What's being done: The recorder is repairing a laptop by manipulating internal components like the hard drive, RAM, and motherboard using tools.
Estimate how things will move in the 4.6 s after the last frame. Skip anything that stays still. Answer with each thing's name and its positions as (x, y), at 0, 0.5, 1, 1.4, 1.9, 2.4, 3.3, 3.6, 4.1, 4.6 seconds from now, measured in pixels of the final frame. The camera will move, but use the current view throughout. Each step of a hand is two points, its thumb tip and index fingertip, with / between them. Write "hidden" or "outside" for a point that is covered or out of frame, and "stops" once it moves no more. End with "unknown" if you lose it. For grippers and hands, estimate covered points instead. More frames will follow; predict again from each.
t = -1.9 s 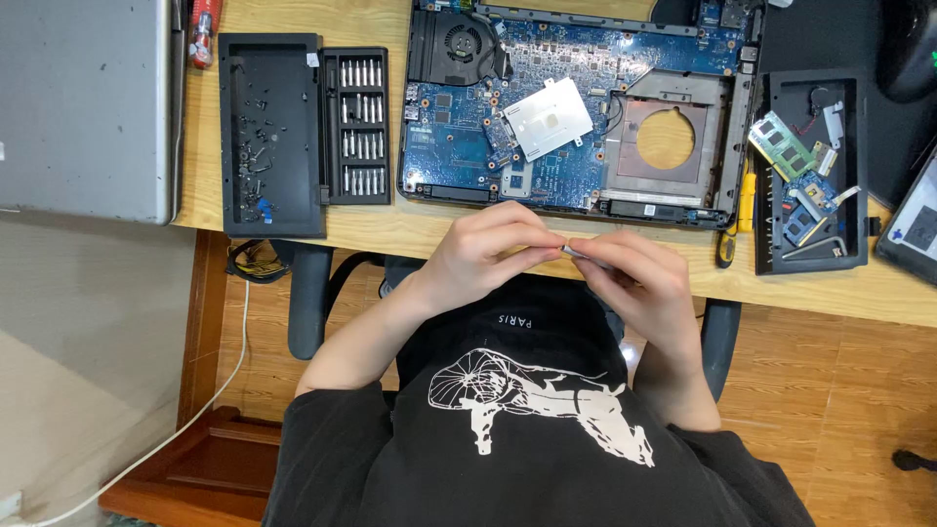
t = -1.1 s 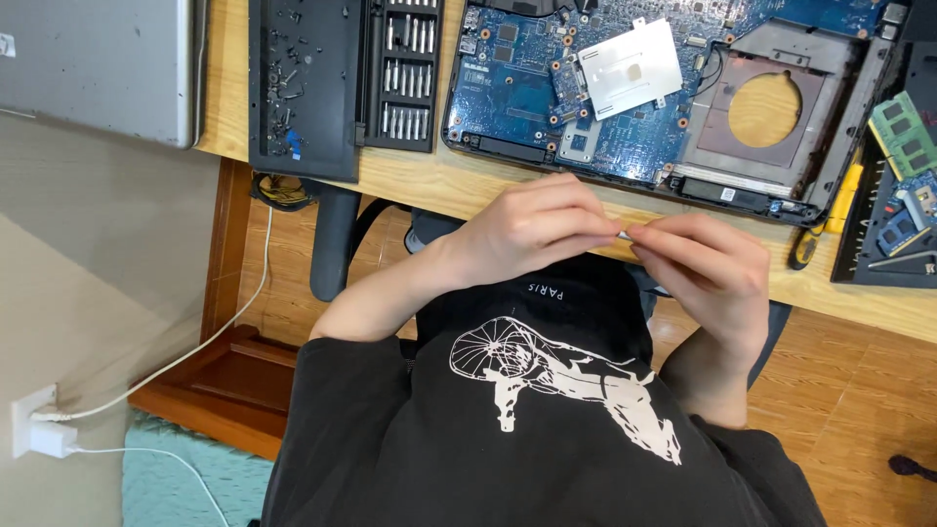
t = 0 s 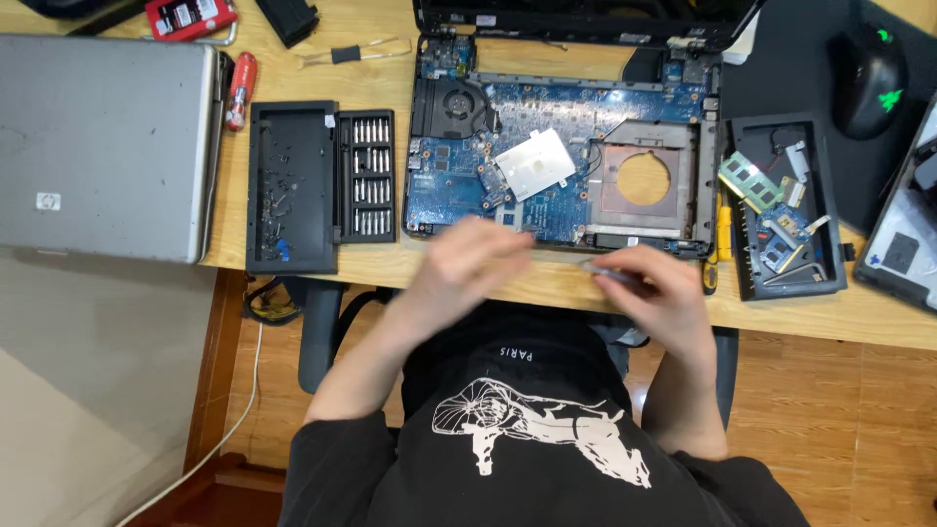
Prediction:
silver precision screwdriver: (621, 275) (641, 251) (638, 254) (639, 258) (640, 239) (598, 266) (566, 252) (561, 252) (564, 265) (570, 267)
left hand: (524, 267)/(524, 240) (447, 195)/(439, 172) (462, 183)/(453, 180) (489, 196)/(485, 188) (491, 207)/(487, 203) (493, 217)/(506, 221) (516, 235)/(524, 231) (517, 235)/(522, 230) (520, 241)/(520, 234) (522, 247)/(523, 237)
right hand: (599, 278)/(602, 262) (625, 244)/(631, 235) (620, 247)/(626, 233) (621, 251)/(625, 229) (651, 243)/(644, 228) (604, 273)/(611, 255) (579, 263)/(582, 242) (573, 262)/(575, 248) (573, 277)/(577, 258) (572, 272)/(581, 251)

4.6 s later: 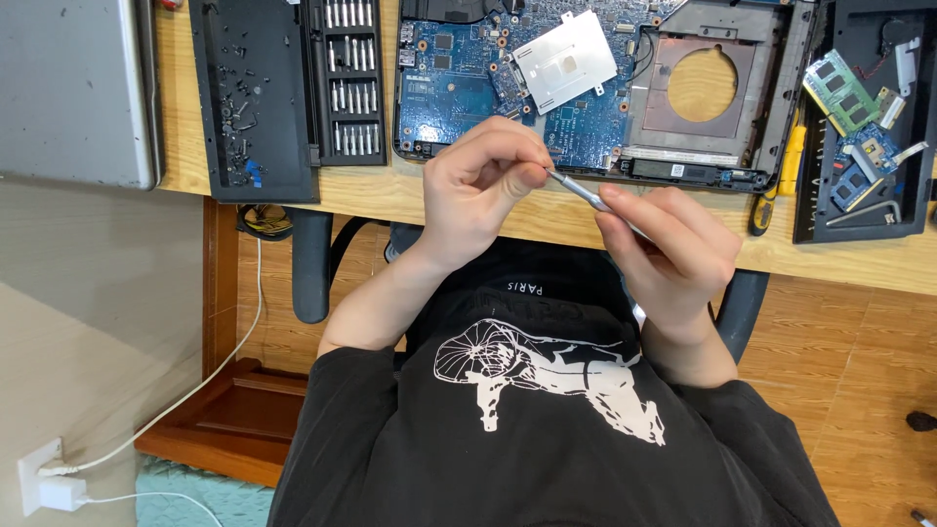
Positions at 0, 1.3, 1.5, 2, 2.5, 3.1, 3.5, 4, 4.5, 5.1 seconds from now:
silver precision screwdriver: (597, 202) (630, 214) (655, 212) (703, 179) (666, 178) (641, 177) (640, 179) (637, 175) (637, 171) (602, 158)
metal card reader module with blue circuit board: (559, 64) (559, 64) (559, 64) (556, 71) (564, 68) (565, 71) (559, 92) (514, 31) (458, 65) (504, 81)
left hand: (540, 176)/(542, 163) (590, 205)/(597, 158) (541, 146)/(541, 127) (519, 116)/(490, 62) (507, 85)/(503, 55) (500, 73)/(500, 49) (495, 77)/(489, 56) (486, 72)/(473, 28) (508, 104)/(505, 91) (536, 120)/(535, 116)
right hand: (599, 208)/(615, 183) (624, 223)/(632, 194) (651, 218)/(654, 191) (711, 194)/(709, 170) (658, 177)/(671, 161) (631, 173)/(646, 157) (630, 176)/(646, 157) (634, 176)/(641, 154) (637, 173)/(652, 160) (605, 164)/(615, 146)

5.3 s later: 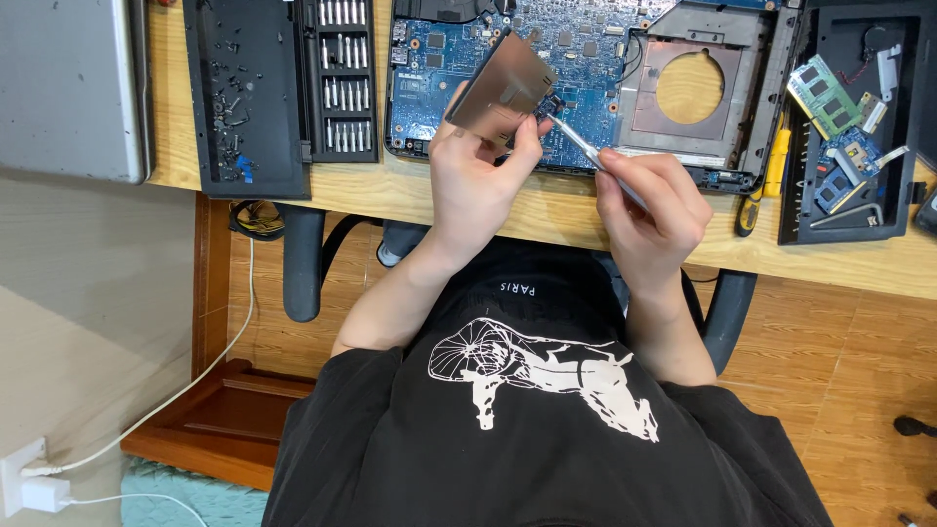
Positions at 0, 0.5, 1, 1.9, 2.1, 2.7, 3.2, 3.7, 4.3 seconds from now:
silver precision screwdriver: (600, 161) (599, 168) (595, 170) (601, 179) (600, 174) (606, 177) (609, 187) (608, 182) (616, 187)
metal card reader module with blue circuit board: (502, 88) (511, 100) (526, 109) (535, 129) (529, 132) (543, 152) (538, 144) (543, 148) (553, 148)
left hand: (536, 124)/(536, 118) (537, 131)/(543, 125) (540, 132)/(539, 113) (544, 136)/(553, 91) (544, 138)/(551, 91) (552, 148)/(566, 102) stops
right hand: (603, 167)/(612, 149) (598, 170)/(608, 150) (587, 174)/(603, 154) (589, 176)/(610, 162) (589, 182)/(610, 150) (603, 182)/(616, 162) (595, 186)/(611, 162) stops

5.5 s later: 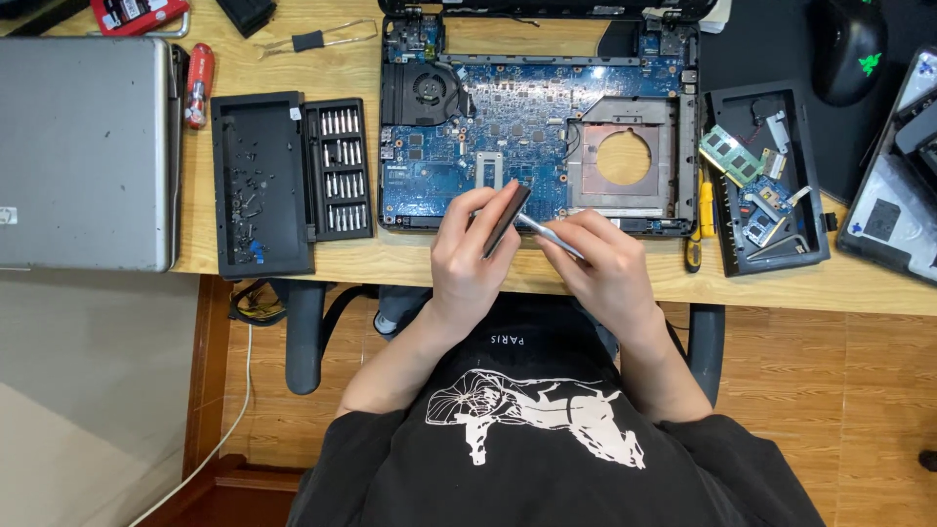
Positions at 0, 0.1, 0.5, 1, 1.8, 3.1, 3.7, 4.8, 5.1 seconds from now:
silver precision screwdriver: (555, 239) (556, 239) (558, 244) (594, 237) (645, 235) (608, 279) (606, 280) (629, 172) (609, 183)
metal card reader module with blue circuit board: (507, 220) (513, 220) (519, 205) (469, 177) (583, 213) (583, 234) (585, 230) (743, 199) (869, 208)
left hand: (508, 223)/(507, 184) (512, 226)/(511, 185) (511, 228)/(508, 184) (494, 211)/(488, 181) (524, 214)/(533, 190) (530, 230)/(535, 220) (534, 228)/(536, 219) (567, 200)/(596, 163) (564, 164)/(573, 147)
right hand: (542, 240)/(547, 224) (540, 242)/(543, 215) (543, 240)/(559, 233) (596, 242)/(595, 219) (610, 223)/(602, 218) (562, 253)/(589, 220) (561, 246)/(594, 219) (723, 209)/(746, 203) (849, 209)/(873, 207)

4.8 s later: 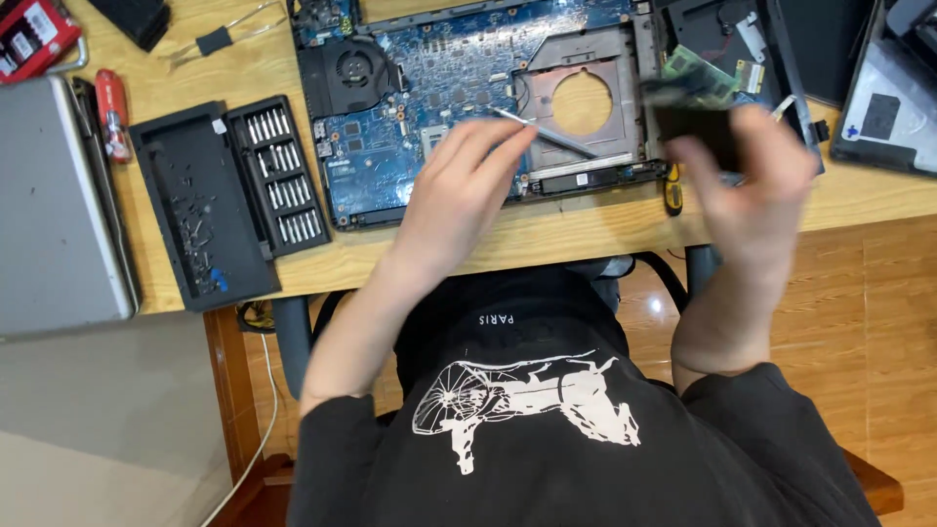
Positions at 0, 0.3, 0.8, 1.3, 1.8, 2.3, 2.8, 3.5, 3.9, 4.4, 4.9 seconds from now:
silver precision screwdriver: (548, 135) (539, 145) (569, 172) (260, 216) (231, 226) stops
metal card reader module with blue circuit board: (698, 129) (835, 113) (797, 135) (702, 134) (578, 153) (443, 180) (446, 164) (373, 194) (368, 203) stops
left hand: (508, 170)/(526, 125) (502, 129)/(508, 109) (514, 192)/(537, 160) (262, 205)/(254, 191) (283, 204)/(273, 171) (401, 199)/(403, 184) (433, 243)/(421, 222) (278, 224)/(256, 186) (337, 251)/(337, 227) (340, 254)/(345, 228) (349, 257)/(354, 233)
right hand: (679, 144)/(703, 133) (814, 118)/(839, 111) (789, 137)/(832, 111) (711, 142)/(714, 123) (582, 162)/(599, 124) (471, 215)/(444, 144) (478, 192)/(457, 142) (412, 227)/(380, 193) (403, 235)/(378, 203) (397, 234)/(373, 206) (403, 229)/(382, 215)

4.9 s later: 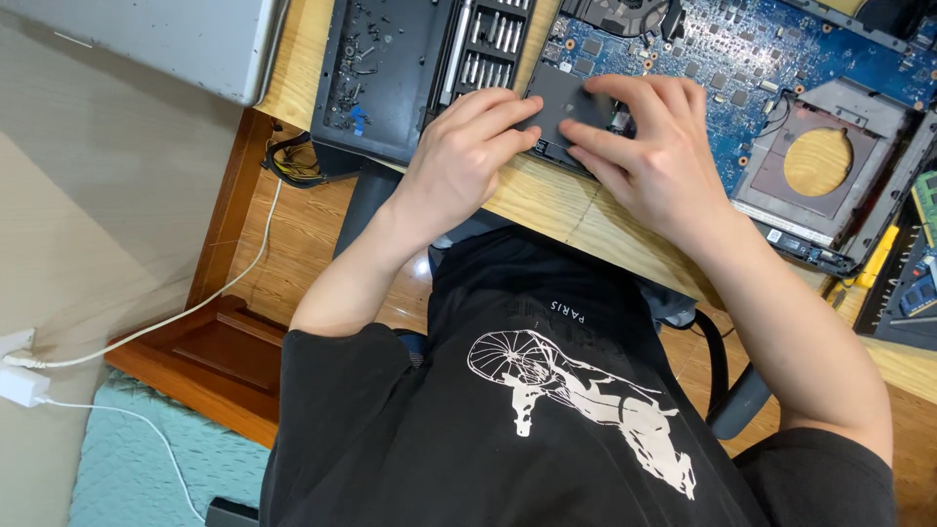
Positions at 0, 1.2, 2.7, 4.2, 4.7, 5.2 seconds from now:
metal card reader module with blue circuit board: (568, 111) (572, 105) (602, 133) (570, 104) stops
left hand: (504, 148)/(532, 128) (585, 184)/(595, 118) (609, 181)/(644, 82) unknown
right hand: (575, 155)/(570, 128) (629, 196)/(643, 129) (624, 169)/(639, 154) (619, 183)/(626, 141) (620, 182)/(631, 138) (597, 205)/(608, 165)

